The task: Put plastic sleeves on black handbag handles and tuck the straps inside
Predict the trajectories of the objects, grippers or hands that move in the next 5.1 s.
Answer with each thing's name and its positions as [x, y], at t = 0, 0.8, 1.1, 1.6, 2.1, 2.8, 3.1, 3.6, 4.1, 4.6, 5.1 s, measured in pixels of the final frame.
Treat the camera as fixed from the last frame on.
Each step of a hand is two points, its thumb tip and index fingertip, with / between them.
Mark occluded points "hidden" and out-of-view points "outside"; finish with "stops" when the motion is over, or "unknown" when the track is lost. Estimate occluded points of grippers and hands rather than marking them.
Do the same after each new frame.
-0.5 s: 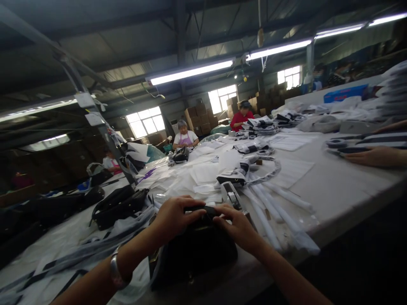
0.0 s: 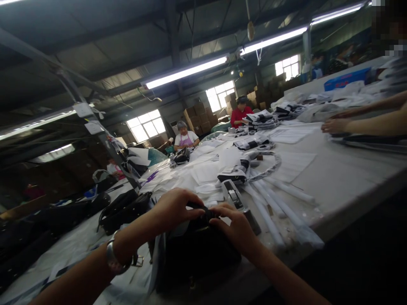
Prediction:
black handbag with gold clasp: [197, 252] [200, 256] [199, 256] [201, 259] [201, 259] [203, 260] [202, 261] [205, 262] [196, 260] [192, 269] [192, 269]
black strap in clear plastic sleeve: [155, 263] [165, 267] [166, 272] [165, 284] [166, 291] [163, 289] [165, 287] [166, 289] [177, 237] [167, 252] [167, 253]
left hand: [204, 212]/[205, 208] [210, 218]/[210, 214] [210, 220]/[211, 215] [209, 225]/[211, 218] [218, 230]/[215, 222] [213, 233]/[211, 225] [215, 231]/[212, 223] [215, 229]/[213, 219] [201, 251]/[200, 248] [198, 252]/[197, 246] [200, 255]/[196, 246]
right hand: [211, 219]/[208, 211] [211, 223]/[207, 214] [211, 222]/[210, 208] [217, 224]/[215, 210] [222, 226]/[219, 216] [263, 236]/[253, 232] [226, 232]/[218, 223] [219, 235]/[216, 227] [207, 248]/[207, 240] [204, 257]/[204, 254] [204, 258]/[205, 258]

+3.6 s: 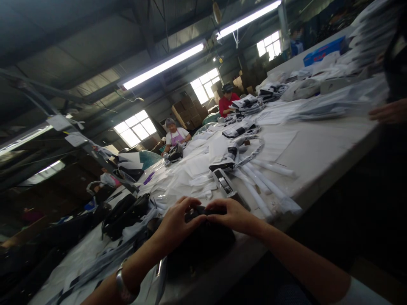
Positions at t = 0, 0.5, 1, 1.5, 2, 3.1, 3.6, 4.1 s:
black handbag with gold clasp: [198, 245] [189, 245] [185, 254] [186, 254] [185, 256] [157, 272] [144, 292] [144, 292]
black strap in clear plastic sleeve: [161, 273] [168, 229] [160, 243] [160, 243] [157, 247] [142, 265] [136, 241] [103, 211]
left hand: [203, 215]/[201, 206] [190, 236]/[191, 234] [187, 238]/[189, 233] [190, 239]/[188, 233] [187, 247]/[184, 235] [125, 293]/[130, 278] [117, 264]/[126, 242] [43, 225]/[64, 202]
right hand: [207, 219]/[204, 213] [197, 233]/[198, 226] [194, 241]/[196, 238] [195, 242]/[197, 242] [193, 247]/[196, 243] [164, 251]/[152, 237] [152, 234]/[145, 227] [154, 234]/[157, 227]

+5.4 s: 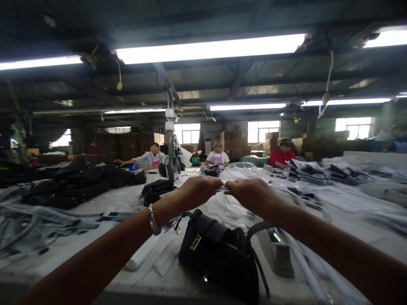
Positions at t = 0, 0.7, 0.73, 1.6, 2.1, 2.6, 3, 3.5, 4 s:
black handbag with gold clasp: [219, 258] [219, 258] [219, 258] [219, 258] [217, 255] [212, 250] [207, 242] [215, 247] [217, 247]
black strap in clear plastic sleeve: [224, 188] [213, 182] [214, 183] [264, 171] [268, 232] [258, 229] [242, 232] [253, 224] [260, 228]
left hand: [215, 189]/[221, 186] [213, 167]/[218, 173] [215, 169]/[220, 175] [286, 197]/[288, 204] [192, 204]/[193, 215] [175, 200]/[180, 202] [186, 194]/[188, 189] [203, 200]/[206, 199] [212, 206]/[215, 201]
right hand: [229, 191]/[227, 186] [231, 202]/[226, 198] [230, 201]/[225, 198] [259, 67]/[242, 89] [221, 195]/[226, 205] [208, 231]/[212, 239] [202, 208]/[202, 213] [203, 209]/[205, 212] [219, 197]/[219, 201]

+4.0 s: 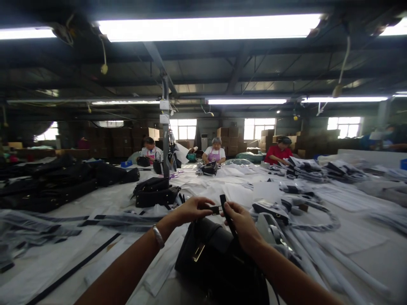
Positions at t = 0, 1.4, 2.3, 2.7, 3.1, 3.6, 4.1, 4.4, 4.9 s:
black handbag with gold clasp: [221, 264] [221, 277] [213, 278] [208, 271] [203, 263] [201, 264] [200, 272] [197, 276] [211, 278]
black strap in clear plastic sleeve: [273, 241] [277, 243] [261, 251] [265, 261] [248, 231] [244, 221] [227, 220] [243, 219] [269, 201]
left hand: [213, 213]/[216, 205] [205, 218]/[205, 202] [211, 226]/[215, 214] [207, 217]/[211, 208] [198, 206]/[200, 200] [191, 197]/[193, 193] [205, 207]/[207, 209] [221, 218]/[222, 212] [227, 224]/[226, 216]
right hand: [223, 203]/[221, 205] [213, 214]/[214, 205] [217, 223]/[212, 209] [220, 227]/[214, 207] [221, 227]/[221, 228] [246, 218]/[246, 218] [182, 179]/[185, 184] [224, 133]/[217, 139] [227, 211]/[227, 210]

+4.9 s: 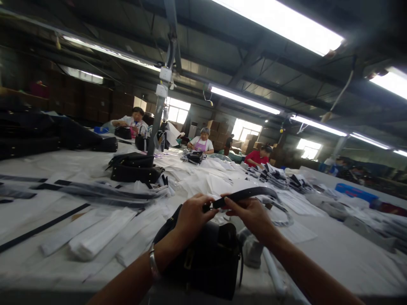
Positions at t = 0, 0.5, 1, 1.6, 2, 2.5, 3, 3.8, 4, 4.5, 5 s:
black handbag with gold clasp: [203, 258] [209, 258] [208, 258] [210, 260] [206, 259] [206, 257] [204, 259] [197, 242] [195, 235] [197, 235] [202, 234]
black strap in clear plastic sleeve: [264, 197] [254, 204] [262, 207] [269, 201] [254, 208] [250, 217] [252, 214] [223, 192] [221, 198] [204, 211] [249, 196]
left hand: [218, 211]/[218, 204] [220, 209]/[219, 205] [220, 209]/[216, 206] [220, 217]/[219, 207] [209, 210]/[208, 197] [207, 210]/[202, 196] [208, 214]/[206, 203] [194, 211]/[196, 192] [184, 208]/[187, 196] [136, 218]/[137, 216] [206, 196]/[209, 193]
right hand: [224, 199]/[221, 198] [237, 202]/[229, 201] [240, 206]/[227, 203] [234, 202]/[227, 195] [265, 167]/[257, 163] [232, 199]/[243, 214] [234, 198]/[246, 208] [199, 207]/[199, 201] [201, 210]/[198, 202] [208, 212]/[204, 198] [231, 226]/[226, 214]

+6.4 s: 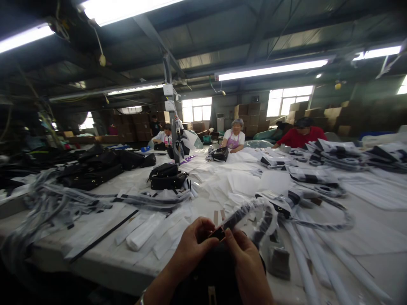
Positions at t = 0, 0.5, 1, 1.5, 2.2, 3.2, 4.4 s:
black handbag with gold clasp: [216, 275] [207, 265] [208, 267] [219, 263] [199, 274] [183, 249] [204, 255]
black strap in clear plastic sleeve: [258, 203] [254, 204] [253, 203] [252, 202] [254, 199] [217, 201] [232, 227]
left hand: [219, 241]/[214, 230] [213, 238]/[208, 230] [212, 237]/[209, 226] [205, 217]/[215, 213] [184, 241]/[190, 231] [160, 227]/[167, 221] [195, 230]/[195, 221]
right hand: [228, 229]/[221, 222] [217, 233]/[213, 226] [219, 235]/[216, 241] [195, 248]/[192, 247] [203, 235]/[203, 243] [189, 226]/[192, 234] [199, 215]/[207, 220]

